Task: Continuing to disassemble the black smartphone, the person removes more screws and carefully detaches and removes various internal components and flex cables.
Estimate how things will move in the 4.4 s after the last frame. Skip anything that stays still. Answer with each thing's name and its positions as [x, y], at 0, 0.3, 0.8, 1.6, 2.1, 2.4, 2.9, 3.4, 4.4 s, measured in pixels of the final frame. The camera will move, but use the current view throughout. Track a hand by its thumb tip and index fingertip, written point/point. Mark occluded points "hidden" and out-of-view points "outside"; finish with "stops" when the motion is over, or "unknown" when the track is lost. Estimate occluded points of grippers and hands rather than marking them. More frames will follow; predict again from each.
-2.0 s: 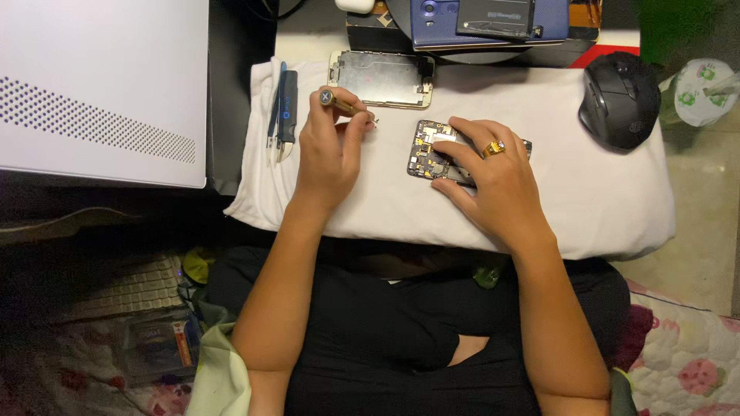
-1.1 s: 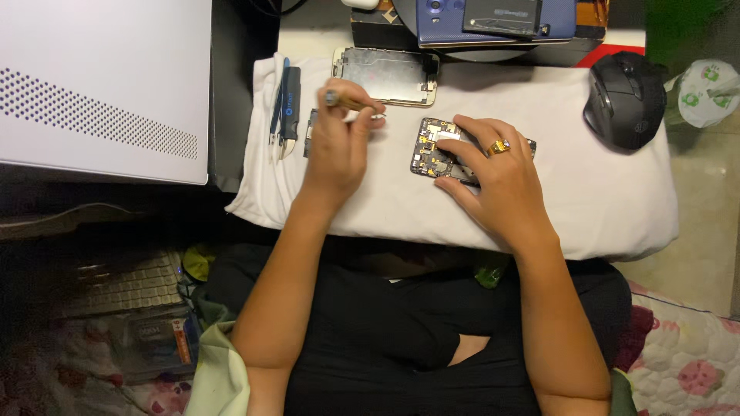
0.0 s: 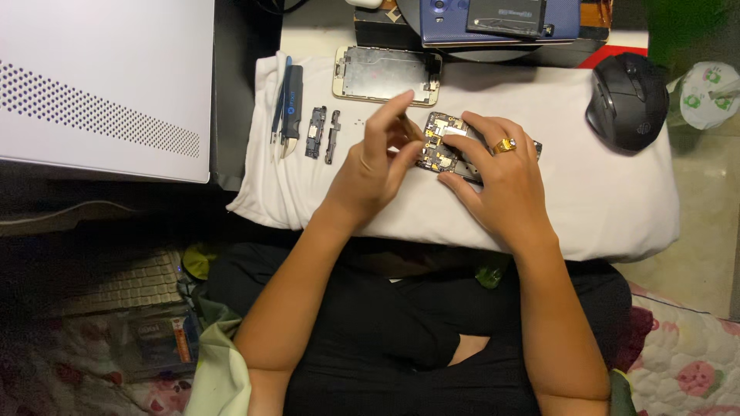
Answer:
gold precision screwdriver: [407, 128] [417, 135] [440, 152] [444, 146] [444, 149] [444, 149] [443, 151] stops
left hand: [419, 149]/[406, 99] [425, 156]/[420, 107] [439, 165]/[457, 136] [439, 161]/[461, 130] [442, 164]/[460, 133] [441, 162]/[462, 133] [440, 165]/[456, 133] [439, 161]/[457, 125] [438, 165]/[454, 133]

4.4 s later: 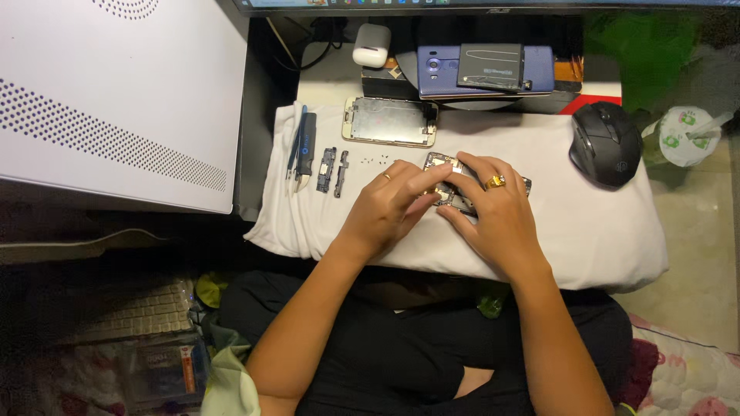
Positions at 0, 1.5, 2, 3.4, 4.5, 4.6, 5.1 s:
gold precision screwdriver: [434, 187] [428, 185] [428, 182] [431, 185] [371, 147] [366, 143] [373, 151]
left hand: [435, 199]/[447, 172] [435, 198]/[445, 165] [432, 196]/[441, 161] [433, 194]/[447, 166] [385, 160]/[359, 123] [374, 156]/[367, 136] [383, 163]/[381, 151]

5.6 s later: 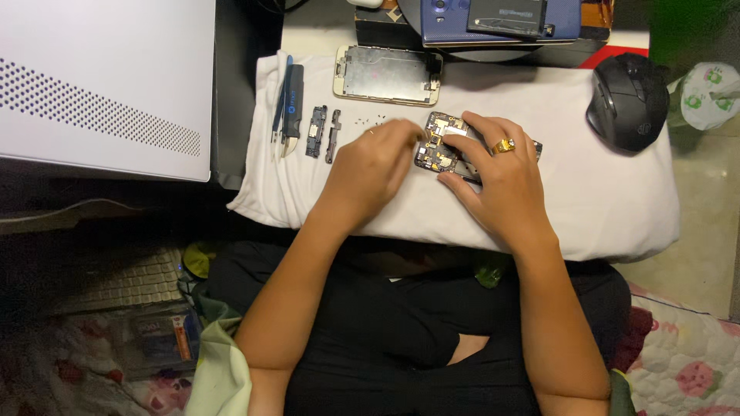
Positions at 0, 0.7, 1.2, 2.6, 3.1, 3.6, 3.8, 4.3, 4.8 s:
opened black smartphone: [475, 151] [475, 164] [473, 171] [478, 157] stops
gold precision screwdriver: [416, 140] [422, 159] [424, 156] [371, 110] [377, 120] [361, 121] [369, 119] [382, 125] [383, 126]
small silver metal bracket: [445, 163] [445, 163] [438, 162] [382, 135] hidden hidden hidden hidden hidden
left hand: [413, 151]/[419, 144] [421, 172]/[415, 164] [421, 168]/[413, 164] [366, 122]/[367, 123] [388, 124]/[395, 139] [371, 120]/[375, 123] [385, 129]/[382, 113] [399, 133]/[399, 119] [400, 134]/[399, 120]
right hand: [442, 176]/[449, 144] [436, 179]/[452, 148] [436, 180]/[453, 152] [443, 181]/[459, 140] [445, 185]/[458, 142] [453, 186]/[467, 136] [453, 188]/[468, 136] [452, 187]/[459, 139] [451, 185]/[461, 139]

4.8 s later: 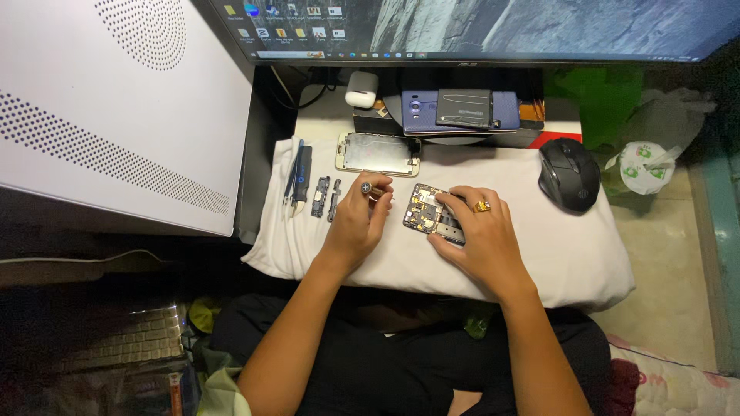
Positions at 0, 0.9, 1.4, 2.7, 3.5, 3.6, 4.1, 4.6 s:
opened black smartphone: [453, 218] [453, 218] [479, 205] [451, 220] [439, 228] [440, 231] [446, 239] [448, 222]
gold precision screwdriver: [376, 193] [374, 192] [378, 202] [398, 206] [378, 194] [376, 193] [363, 185] [387, 191]
left hand: [389, 199]/[388, 188] [387, 197]/[387, 187] [396, 207]/[397, 213] [415, 217]/[409, 209] [408, 216]/[414, 205] [408, 223]/[414, 212] [376, 194]/[375, 175] [401, 209]/[376, 169]
right hand: [434, 241]/[439, 203] [432, 240]/[437, 205] [443, 225]/[498, 175] [452, 214]/[466, 180] [441, 225]/[452, 187] [436, 226]/[447, 186] [437, 242]/[452, 197] [443, 251]/[445, 197]

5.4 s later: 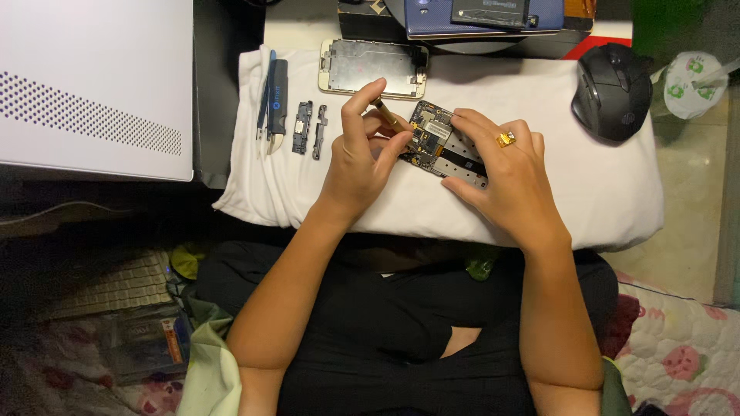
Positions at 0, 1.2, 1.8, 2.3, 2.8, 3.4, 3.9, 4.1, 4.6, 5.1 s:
opened black smartphone: [458, 154] [456, 156] [461, 164] [449, 177] stops
gold precision screwdriver: [393, 120] [396, 126] [376, 114] [367, 116] [373, 118] [374, 115] [370, 112] [376, 118] [391, 130] [392, 134]
left hand: [407, 142]/[382, 92] [426, 152]/[423, 134] [388, 124]/[320, 63] [379, 125]/[325, 78] [388, 129]/[334, 81] [389, 120]/[341, 72] [380, 117]/[334, 66] [372, 120]/[394, 108] [417, 146]/[415, 147] [410, 142]/[414, 151]
right hand: [448, 188]/[454, 125] [438, 170]/[473, 110] [464, 147]/[476, 102] [450, 161]/[454, 123] [449, 162]/[450, 125] [449, 162]/[452, 129] [449, 160]/[448, 129] [449, 162]/[448, 129] [446, 162]/[451, 121] [448, 159]/[452, 118]

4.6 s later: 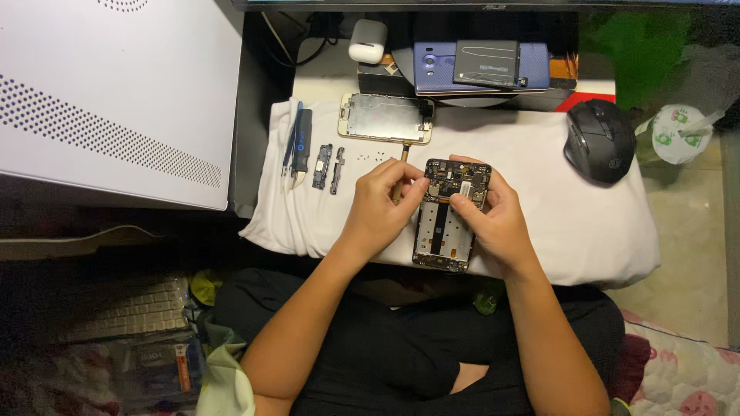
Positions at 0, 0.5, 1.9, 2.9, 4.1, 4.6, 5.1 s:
opened black smartphone: [451, 215] [451, 214] [463, 165] [489, 165] [487, 166] stops
gold precision screwdriver: [401, 172] [402, 176] hidden [373, 156] [383, 177] [409, 201] [375, 180]
left hand: [425, 186]/[422, 187] [418, 183]/[422, 190] [416, 178]/[417, 176] [387, 169]/[334, 122] [412, 181]/[376, 164] [435, 196]/[412, 221] [399, 178]/[362, 176]
right hand: [451, 201]/[455, 165] [453, 198]/[456, 163] [474, 213]/[488, 164] [456, 188]/[483, 145] [453, 189]/[473, 153] [459, 187]/[472, 158] [463, 189]/[477, 155]

